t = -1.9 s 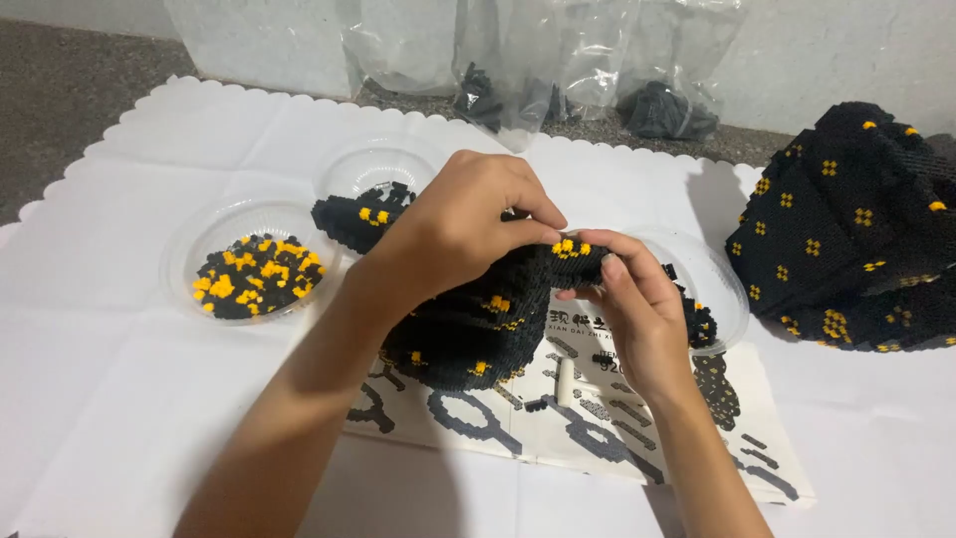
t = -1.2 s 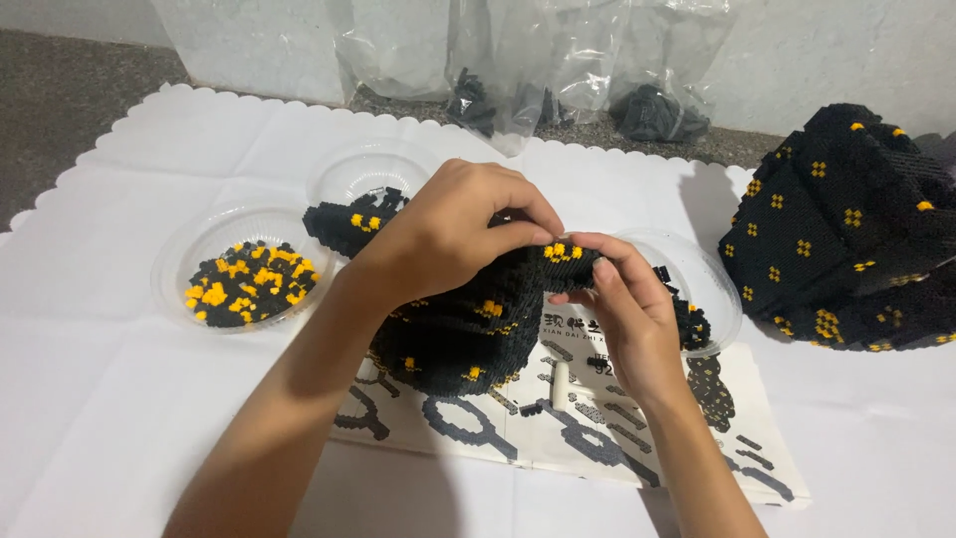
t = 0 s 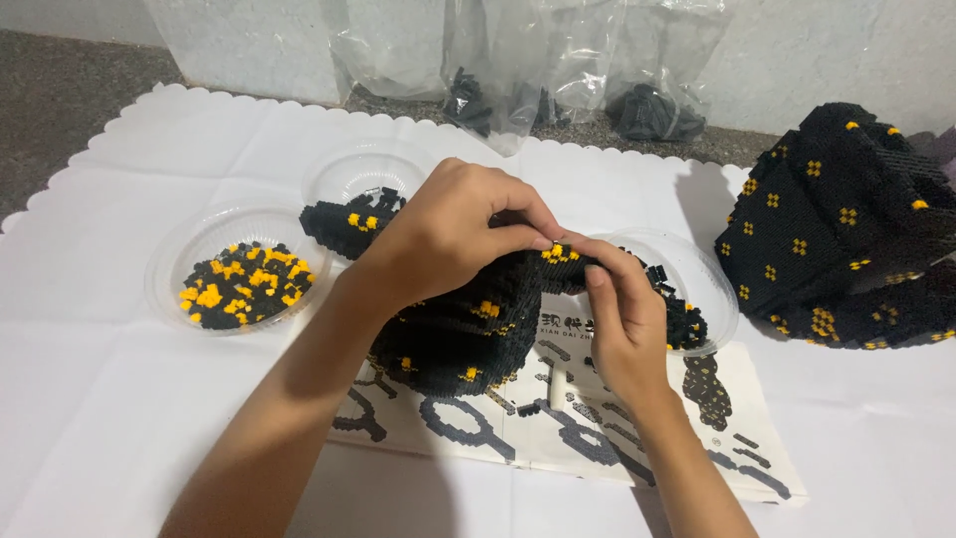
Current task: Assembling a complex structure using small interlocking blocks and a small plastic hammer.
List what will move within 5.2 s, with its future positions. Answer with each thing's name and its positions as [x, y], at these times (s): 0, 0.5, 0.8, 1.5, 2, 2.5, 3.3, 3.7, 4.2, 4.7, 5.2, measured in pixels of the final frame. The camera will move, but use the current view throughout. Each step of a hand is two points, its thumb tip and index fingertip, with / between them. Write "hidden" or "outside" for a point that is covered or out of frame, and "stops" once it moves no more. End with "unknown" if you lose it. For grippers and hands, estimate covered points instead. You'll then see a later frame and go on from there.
small white plastic hammer: [560, 389] [560, 389] [560, 389] [560, 389] [560, 389] [560, 389] [560, 389] [560, 389] [560, 389] [577, 392] [634, 269]
right hand: [592, 273]/[574, 245] [588, 279]/[567, 247] [589, 286]/[564, 252] [584, 280]/[571, 248] [591, 292]/[567, 253] [594, 295]/[571, 251] [592, 287]/[572, 253] [591, 287]/[571, 252] [586, 282]/[585, 245] [610, 422]/[605, 393] [698, 313]/[669, 278]

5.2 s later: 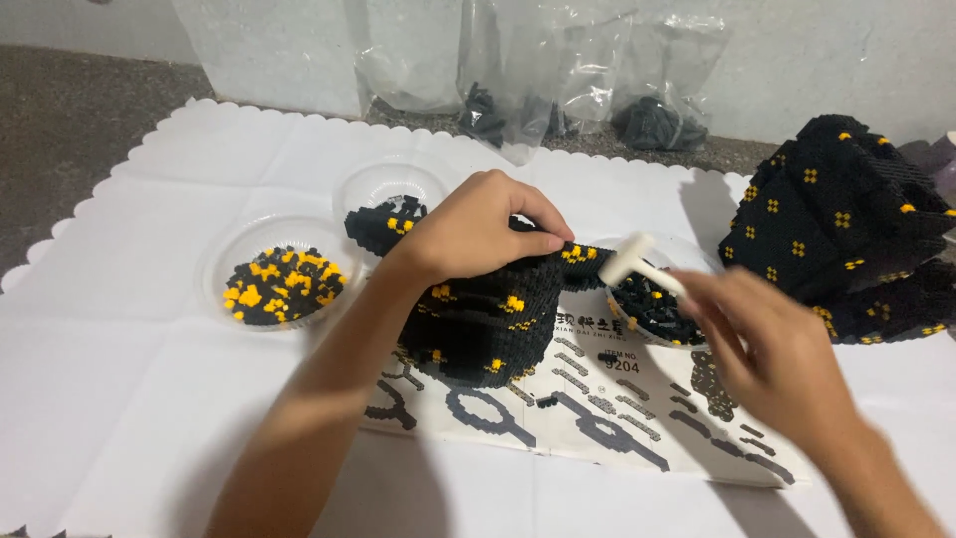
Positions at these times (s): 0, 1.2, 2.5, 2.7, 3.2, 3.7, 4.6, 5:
small white plastic hammer: [638, 265] [611, 206] [614, 211] [616, 208] [593, 234] [605, 237] [589, 334] [583, 367]
right hand: [696, 307]/[669, 276] [689, 253]/[652, 225] [698, 262]/[664, 249] [691, 262]/[653, 222] [663, 283]/[629, 243] [683, 280]/[642, 246] [584, 267]/[587, 219] [564, 262]/[569, 237]

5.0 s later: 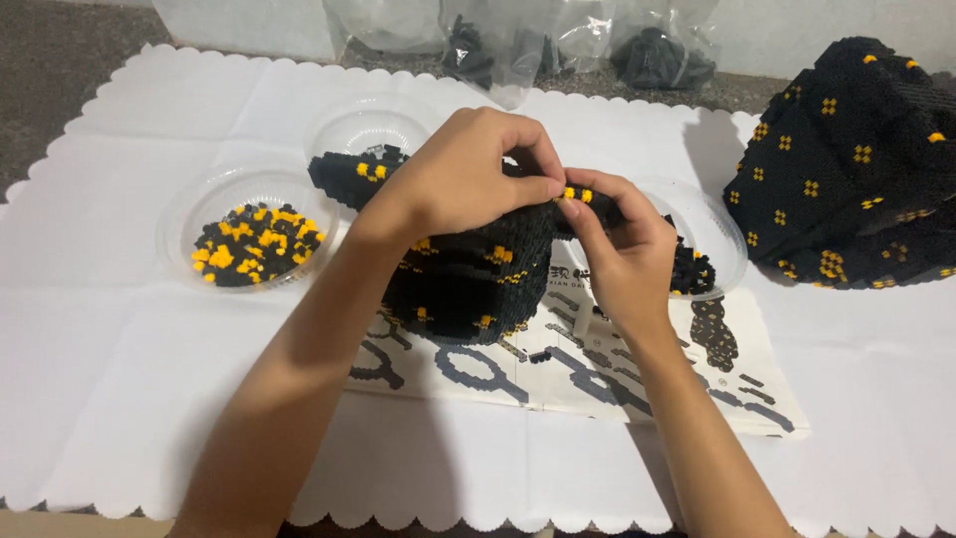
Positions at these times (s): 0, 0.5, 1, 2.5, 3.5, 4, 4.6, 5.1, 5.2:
tiny yellow block: hidden hidden hidden hidden hidden [186, 95] [385, 144] [552, 184] [552, 185]
left hand: [549, 188]/[557, 186] [547, 189]/[553, 191] [543, 185]/[548, 194] [266, 246]/[276, 229] [253, 200]/[253, 193] [192, 107]/[178, 94] [537, 183]/[552, 168] stops
right hand: [560, 206]/[565, 178] [562, 220]/[568, 182] [561, 220]/[570, 182] [559, 213]/[561, 184] [561, 219]/[545, 195] [565, 221]/[542, 192] [556, 222]/[569, 170] stops

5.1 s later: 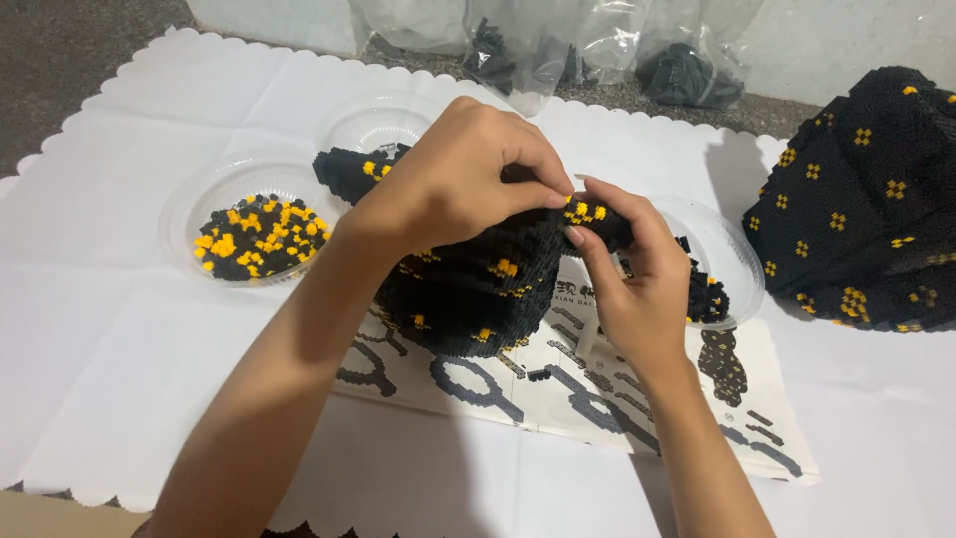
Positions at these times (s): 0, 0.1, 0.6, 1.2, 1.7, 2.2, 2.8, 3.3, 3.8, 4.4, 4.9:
left hand: [553, 203]/[565, 184] [553, 201]/[564, 187] [554, 200]/[557, 195] [546, 201]/[553, 197] [546, 198]/[552, 192] [546, 201]/[552, 194] [549, 199]/[557, 195] [549, 199]/[558, 195] [569, 215]/[566, 199] [554, 201]/[560, 192] [554, 202]/[561, 191]

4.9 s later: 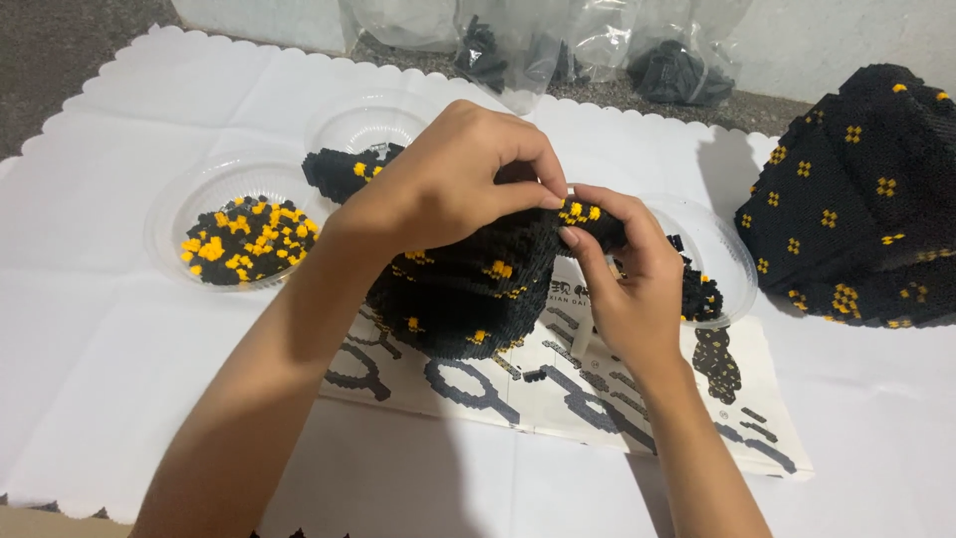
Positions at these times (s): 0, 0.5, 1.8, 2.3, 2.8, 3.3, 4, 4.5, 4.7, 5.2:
small white plastic hammer: [584, 338] [584, 338] [584, 338] [598, 343] [672, 230] [619, 149] [636, 143] [592, 186] [593, 183] [630, 166]
right hand: [564, 235]/[573, 196] [564, 234]/[573, 195] [570, 255]/[610, 180] [634, 389]/[625, 352] [737, 290]/[717, 240] [678, 219]/[657, 161] [694, 215]/[675, 165] [677, 259]/[631, 198] [687, 241]/[640, 202] [721, 242]/[679, 227]

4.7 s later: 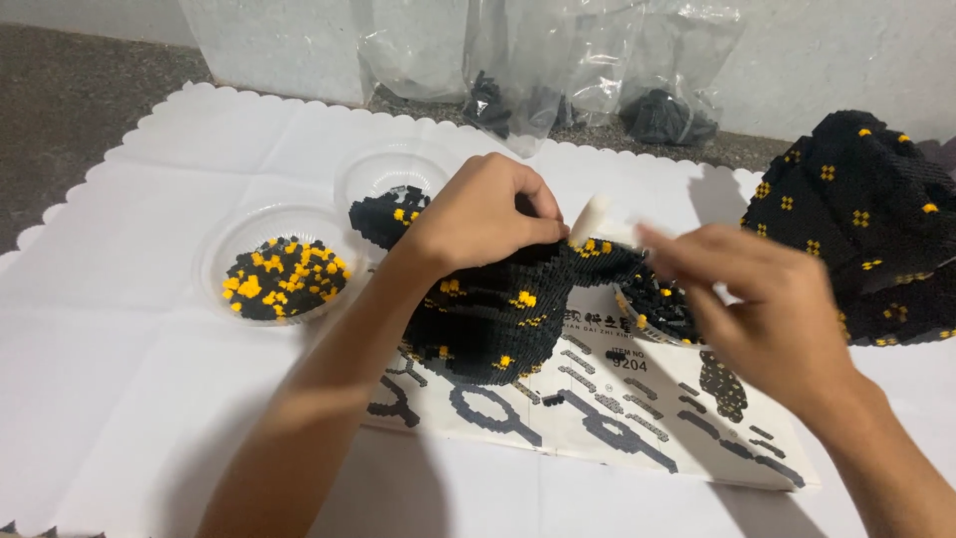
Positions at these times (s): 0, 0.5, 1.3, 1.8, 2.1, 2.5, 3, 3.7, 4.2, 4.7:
small white plastic hammer: [600, 224] [631, 210] [645, 235] [668, 191] [645, 199] [716, 181] [697, 211] [640, 224] [623, 215] [640, 208]
right hand: [683, 272]/[640, 239] [714, 272]/[676, 259] [717, 299]/[674, 250] [736, 264]/[709, 239] [713, 267]/[679, 226] [754, 252]/[755, 211] [758, 293]/[730, 269] [715, 286]/[687, 248] [698, 287]/[660, 237] [696, 262]/[679, 224]

